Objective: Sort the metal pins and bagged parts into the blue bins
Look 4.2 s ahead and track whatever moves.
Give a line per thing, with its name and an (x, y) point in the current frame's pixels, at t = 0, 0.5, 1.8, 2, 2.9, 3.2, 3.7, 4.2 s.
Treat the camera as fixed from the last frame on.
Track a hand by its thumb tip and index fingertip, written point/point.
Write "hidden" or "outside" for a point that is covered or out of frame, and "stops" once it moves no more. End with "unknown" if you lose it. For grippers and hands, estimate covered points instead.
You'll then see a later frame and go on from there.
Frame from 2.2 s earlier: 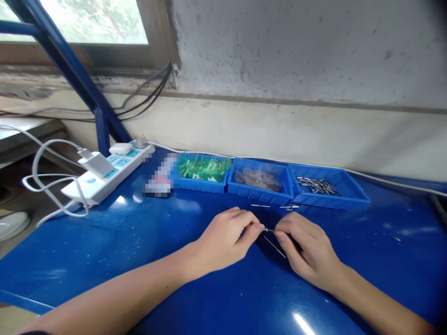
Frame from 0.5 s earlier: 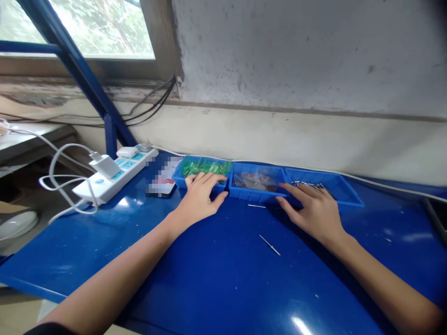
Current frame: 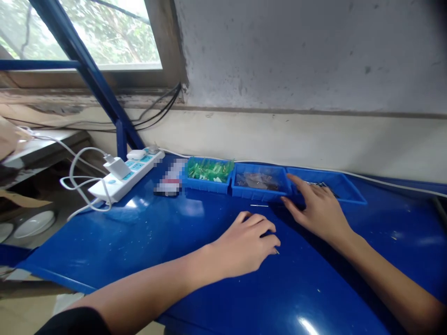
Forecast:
metal pin: (263, 231) (255, 222) (261, 221) (261, 223) hidden hidden hidden hidden
metal pin: (259, 206) (259, 206) (259, 206) (259, 206) (259, 206) (257, 204) (263, 210) (259, 217)
left hand: (275, 250)/(278, 244) (250, 220)/(254, 220) (254, 219)/(252, 225) (252, 217)/(248, 229) (253, 210)/(251, 205) (249, 208)/(248, 207) (251, 210)/(250, 210) (251, 210)/(251, 218)
right hand: (285, 197)/(290, 176) (264, 229)/(259, 214) (266, 222)/(265, 224) (263, 227)/(262, 222) (319, 185)/(327, 175) (280, 210)/(281, 192) (267, 217)/(263, 207) (269, 222)/(266, 220)

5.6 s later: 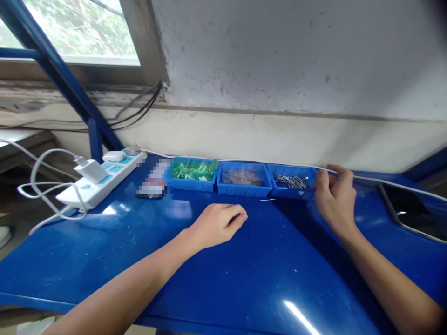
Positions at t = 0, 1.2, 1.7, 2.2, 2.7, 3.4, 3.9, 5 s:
blue plastic bin: (192, 174) (192, 174) (192, 174) (192, 174) (192, 174) (192, 174) (192, 174) (183, 175)
metal pin: (267, 199) (246, 217) (245, 215) (242, 218) (235, 215) (241, 212) (247, 204) hidden
smartphone with lit screen: (154, 180) (154, 180) (154, 180) (145, 175) (138, 173) stops
left hand: (243, 216)/(246, 220) (240, 213)/(240, 220) (175, 191)/(161, 179) (153, 185)/(124, 174) (226, 218)/(229, 206) (237, 210)/(236, 216) (234, 210)/(234, 217) (207, 189)/(205, 184)
right hand: (316, 173)/(320, 167) (253, 222)/(252, 221) (255, 218)/(252, 220) (253, 220)/(251, 224) (244, 217)/(243, 224) (245, 214)/(242, 217) (261, 204)/(259, 207) (261, 191)/(260, 185)

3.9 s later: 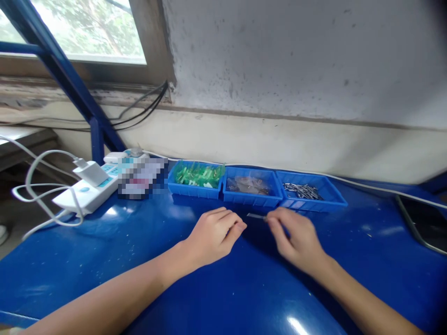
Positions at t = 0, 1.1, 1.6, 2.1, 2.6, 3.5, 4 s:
blue plastic bin: (197, 181) (187, 180) (185, 200) (177, 207) (181, 203) (214, 199) (177, 181)
blue plastic bin: (252, 186) (252, 186) (264, 189) (263, 213) (264, 217) (279, 213) (273, 211)
left hand: (242, 223)/(242, 230) (213, 197)/(211, 191) (173, 226)/(171, 227) (162, 239)/(149, 229) (177, 192)/(163, 206) (214, 226)/(218, 204) (175, 192)/(178, 183)
right hand: (272, 217)/(270, 220) (270, 201)/(268, 193) (282, 200)/(289, 194) (268, 228)/(270, 219) (284, 204)/(289, 212) (272, 230)/(269, 212) (275, 231)/(266, 216)

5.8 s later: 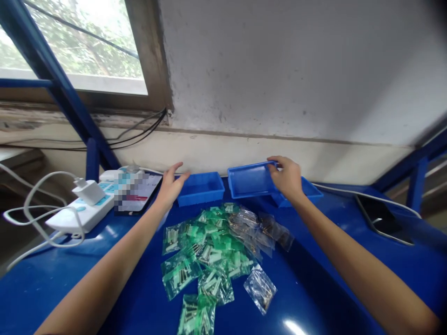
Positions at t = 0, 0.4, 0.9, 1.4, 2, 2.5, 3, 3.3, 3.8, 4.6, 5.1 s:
blue plastic bin: (253, 181) (253, 189) (261, 193) (261, 193) (261, 193) (261, 193) (261, 193) (261, 186) (247, 182) (250, 187) (250, 187)
blue plastic bin: (305, 192) (305, 192) (315, 203) (281, 203) (253, 209) (301, 184) (297, 188) stops
left hand: (190, 173)/(185, 165) (202, 193)/(199, 183) outside/(225, 269) (245, 275)/(234, 231) (247, 244)/(242, 219) (248, 252)/(248, 232) (216, 193)/(212, 182) (226, 193)/(221, 180) (230, 194)/(228, 177) (237, 195)/(231, 179) (233, 205)/(234, 204)
right hand: (271, 165)/(267, 160) (266, 175)/(269, 167) (332, 197)/(337, 204) (296, 198)/(304, 205) (273, 216)/(272, 220) (330, 194)/(336, 196) unknown

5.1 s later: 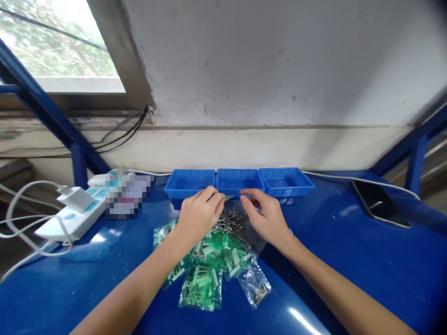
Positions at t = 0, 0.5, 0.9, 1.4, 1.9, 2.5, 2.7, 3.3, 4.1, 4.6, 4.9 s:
small green bag of parts: (228, 198) (239, 206) (236, 207) (228, 206) (234, 213) (194, 167) (193, 184) stops
small green bag of parts: hidden hidden hidden hidden hidden hidden hidden (227, 204) (228, 203) (230, 216) (234, 207)
left hand: (223, 202)/(224, 201) (228, 213)/(235, 212) (225, 217)/(232, 217) (218, 206)/(222, 212) (224, 213)/(231, 214) (187, 174)/(190, 169) (193, 193)/(198, 185) (210, 208)/(220, 206) (219, 213)/(223, 213) (217, 206)/(225, 216) (218, 213)/(226, 207)
right hand: (244, 197)/(240, 196) (245, 212)/(242, 207) (240, 213)/(231, 210) (242, 223)/(227, 210) (244, 218)/(227, 205) (249, 220)/(233, 208) (248, 218)/(234, 210) (244, 209)/(239, 221) (242, 215)/(234, 211) (245, 222)/(225, 208) (241, 215)/(234, 215)

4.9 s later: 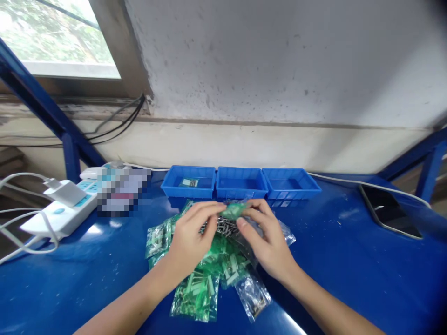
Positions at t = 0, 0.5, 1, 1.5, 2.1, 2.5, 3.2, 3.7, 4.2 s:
small green bag of parts: (234, 210) (231, 222) (194, 182) stops
small green bag of parts: hidden hidden hidden (196, 209) (222, 216) (227, 215) (233, 223) (239, 203) (236, 205)
left hand: (216, 216)/(225, 209) (218, 210)/(226, 222) (187, 180)/(181, 168) (199, 212)/(193, 205) (229, 225)/(226, 210) (219, 215)/(219, 215) (217, 221)/(226, 220) unknown
right hand: (241, 219)/(234, 218) (249, 226)/(226, 208) (242, 222)/(231, 209) (235, 226)/(226, 220) (234, 222)/(231, 227) (238, 219)/(237, 222) (245, 205)/(238, 218) (246, 208)/(249, 205) (249, 215)/(247, 212)

